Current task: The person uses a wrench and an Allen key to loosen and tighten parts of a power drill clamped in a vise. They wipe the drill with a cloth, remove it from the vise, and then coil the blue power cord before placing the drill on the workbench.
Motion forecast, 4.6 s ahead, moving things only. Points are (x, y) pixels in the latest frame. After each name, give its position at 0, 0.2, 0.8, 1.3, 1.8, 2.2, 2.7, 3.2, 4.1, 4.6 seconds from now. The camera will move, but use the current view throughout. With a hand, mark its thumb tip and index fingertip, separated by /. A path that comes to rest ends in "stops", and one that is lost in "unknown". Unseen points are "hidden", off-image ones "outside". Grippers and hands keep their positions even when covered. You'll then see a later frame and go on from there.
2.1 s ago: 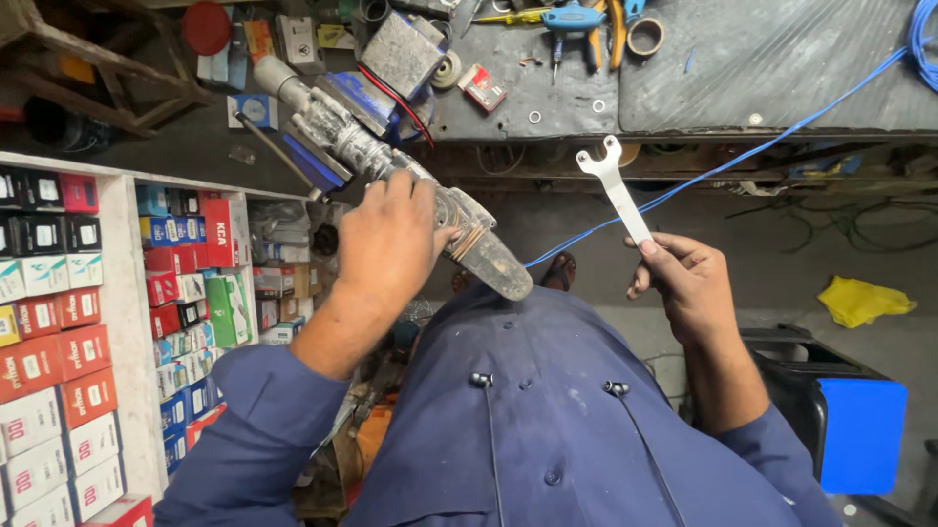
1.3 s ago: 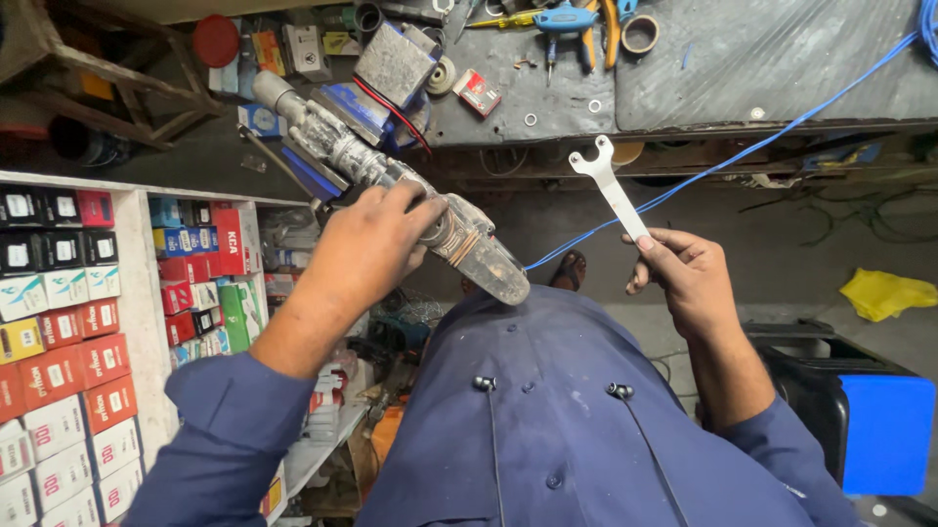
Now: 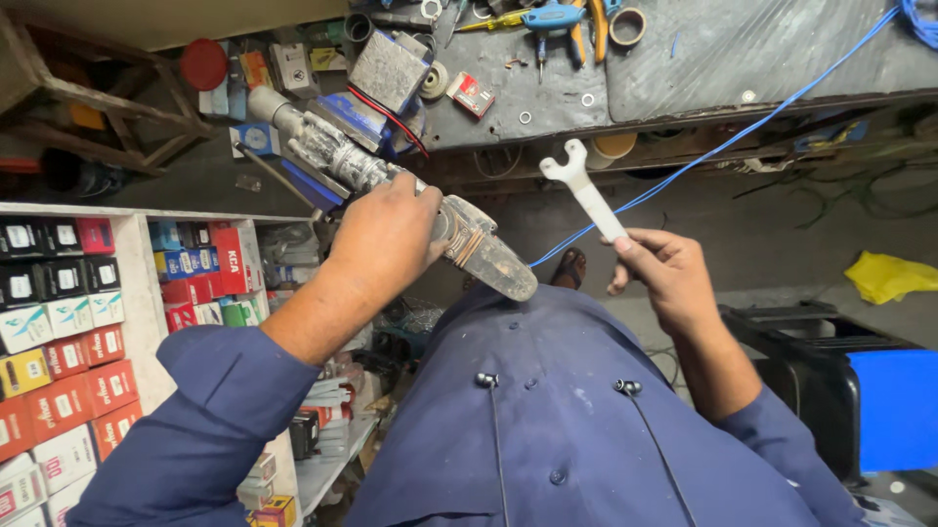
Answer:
silver pin wrench: (589, 198) (528, 219) (442, 257) (449, 274) (411, 276) (435, 281) (440, 303) (473, 273) (626, 159) (612, 144)
left hand: (440, 248)/(425, 212) (420, 247)/(428, 221) (392, 251)/(407, 231) (400, 258)/(415, 246) (390, 244)/(392, 239) (396, 249)/(395, 243) (389, 262)/(396, 255) (387, 270)/(405, 254) (455, 246)/(441, 204) (450, 205)/(459, 180)
right hand: (619, 243)/(603, 241) (577, 254)/(561, 253) (541, 270)/(530, 268) (542, 280)/(531, 276) (507, 291)/(497, 288) (512, 304)/(502, 296) (519, 312)/(511, 303) (542, 297)/(531, 288) (645, 190)/(627, 191) (633, 174)/(617, 178)

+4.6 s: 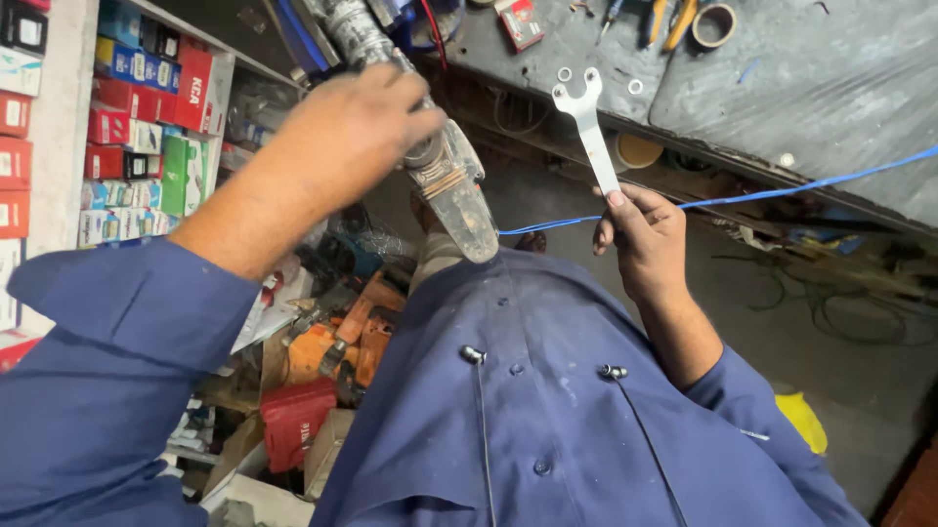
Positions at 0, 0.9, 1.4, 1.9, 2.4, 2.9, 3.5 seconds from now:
silver pin wrench: (594, 141) (796, 91) (781, 92) stops
dirty beige cloth: hidden hidden hidden hidden (803, 128) (715, 207) (638, 207)
round metal drill cap: (421, 146) (405, 141) (401, 147) stops
left hand: (404, 138)/(424, 114) (377, 148)/(427, 129) (426, 202)/(489, 91) (615, 203)/outside (667, 203)/(704, 146) (650, 347)/(714, 227) (591, 250)/(597, 237)
right hand: (613, 196)/(597, 193) (755, 132)/(739, 137) unknown

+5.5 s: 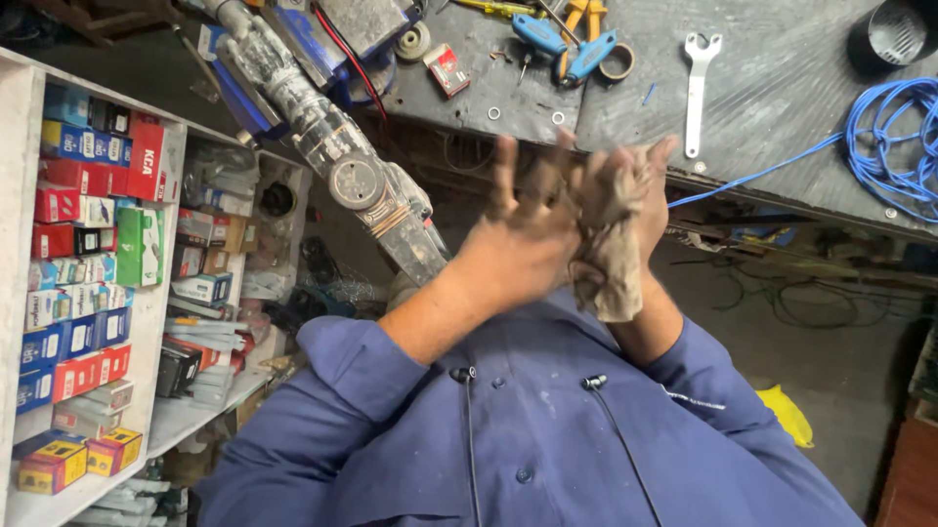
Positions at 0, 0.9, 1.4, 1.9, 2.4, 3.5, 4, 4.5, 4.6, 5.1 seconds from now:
dirty beige cloth: (613, 234) (462, 187) (617, 291) (658, 163) (591, 189) (823, 45) stops
left hand: (590, 254)/(623, 185) (541, 176)/(539, 155) (638, 276)/(649, 261) (634, 216)/(628, 158) (586, 187)/(617, 185) (340, 206)/(380, 180) (333, 187)/(344, 180) (321, 179)/(312, 161) (303, 166)/(281, 157) (217, 251)/(218, 259)
right hand: (603, 148)/(605, 175) (687, 236)/(486, 233) (727, 181)/(586, 114) (674, 165)/(627, 105) (615, 207)/(608, 177) (656, 151)/(666, 129) (614, 203)/(620, 184) (393, 239)/(395, 202) (335, 229)/(337, 185) (272, 207)/(262, 141)

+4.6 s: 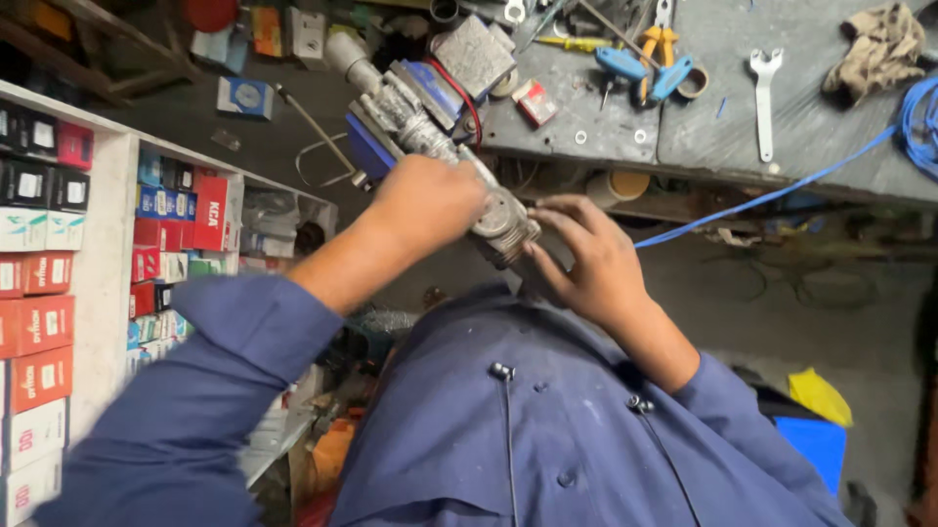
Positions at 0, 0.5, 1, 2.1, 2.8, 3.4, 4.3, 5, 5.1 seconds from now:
round metal drill cap: (495, 214) (494, 210) (503, 207) (495, 203) (486, 205) (499, 204) (520, 201) stops
left hand: (483, 202)/(463, 197) (345, 291)/(340, 298) (304, 356)/(307, 356) (331, 341)/(333, 341) (363, 267)/(364, 253) (522, 255)/(571, 201) (601, 274)/(651, 205) (530, 202)/(520, 139) (487, 163)/(424, 113)
right hand: (532, 253)/(535, 215) (471, 240)/(463, 184) (473, 238)/(477, 198) (454, 230)/(499, 176) (446, 230)/(507, 215) (657, 316)/(668, 326) (753, 140)/(777, 127) (759, 118)/(779, 116) (757, 123)/(771, 124)

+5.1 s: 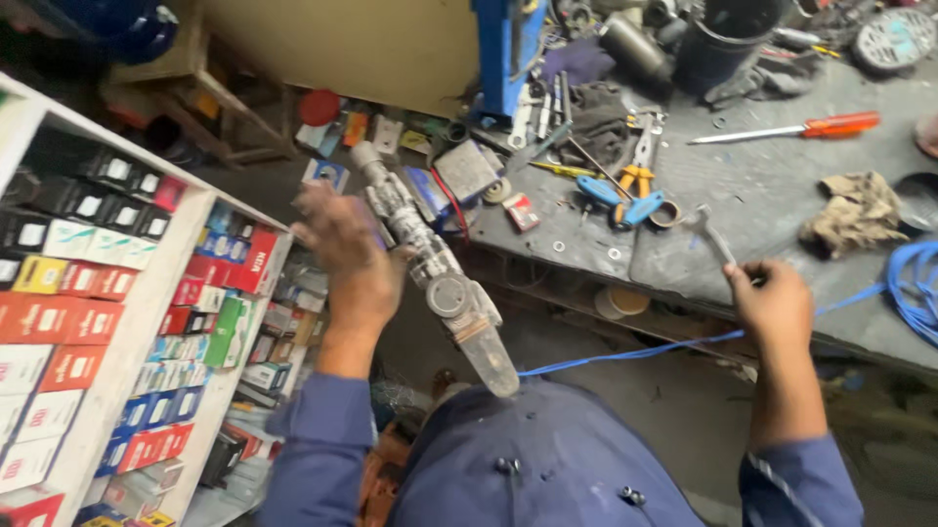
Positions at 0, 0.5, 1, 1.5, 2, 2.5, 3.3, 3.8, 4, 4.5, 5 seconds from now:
silver pin wrench: (717, 244) (489, 348) (473, 343) (435, 326) (407, 305) (431, 262) (468, 325) (401, 311) (415, 265) (492, 292) (485, 320)
left hand: (418, 256)/(359, 208) (478, 358)/(493, 342) (461, 353)/(470, 332) (433, 333)/(438, 342) (400, 309)/(364, 323) (440, 240)/(429, 203) (543, 408)/(512, 372) (380, 324)/(361, 307) (391, 244)/(368, 229) (570, 312)/(549, 281) (552, 350)/(537, 343)
right hand: (715, 265)/(734, 268) (500, 362)/(496, 375) (493, 352)/(479, 363) (542, 344)/(539, 348) (534, 360)/(539, 349) (542, 350)/(547, 341) (592, 299)/(595, 284) (558, 320)/(560, 305) (559, 324)/(559, 311) (618, 307)/(619, 294) (563, 315)/(550, 309)

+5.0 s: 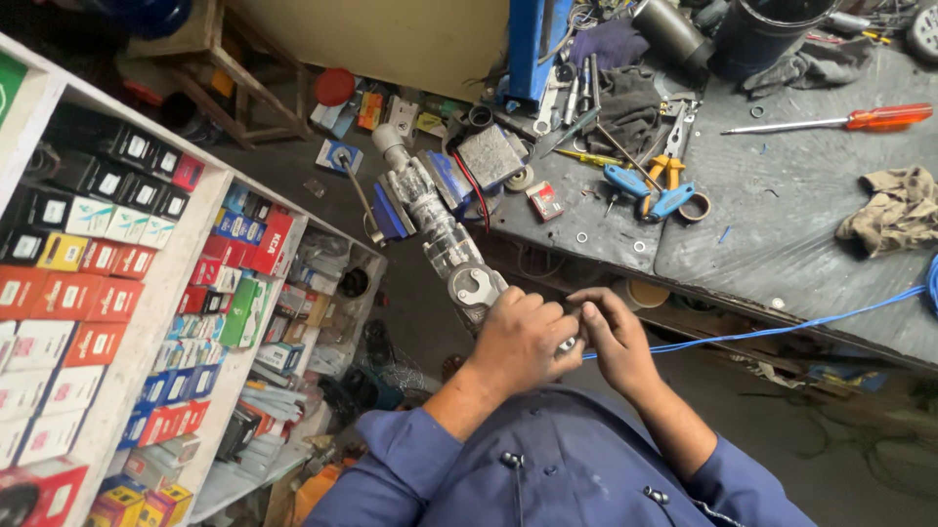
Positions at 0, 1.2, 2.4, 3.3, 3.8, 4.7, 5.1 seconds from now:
silver pin wrench: (510, 312) (470, 325) (476, 325) (484, 322) (475, 331) (751, 296) outside
left hand: (578, 344)/(563, 337) (447, 325)/(473, 299) (474, 312)/(479, 287) (485, 289)/(491, 282) (501, 284)/(495, 290) (671, 267)/(674, 228) (839, 294)/(841, 252)
right hand: (587, 308)/(574, 302) (478, 354)/(498, 344) (475, 347)/(486, 344) (464, 337)/(479, 347) (469, 381)/(471, 334) (797, 325)/(777, 333) outside

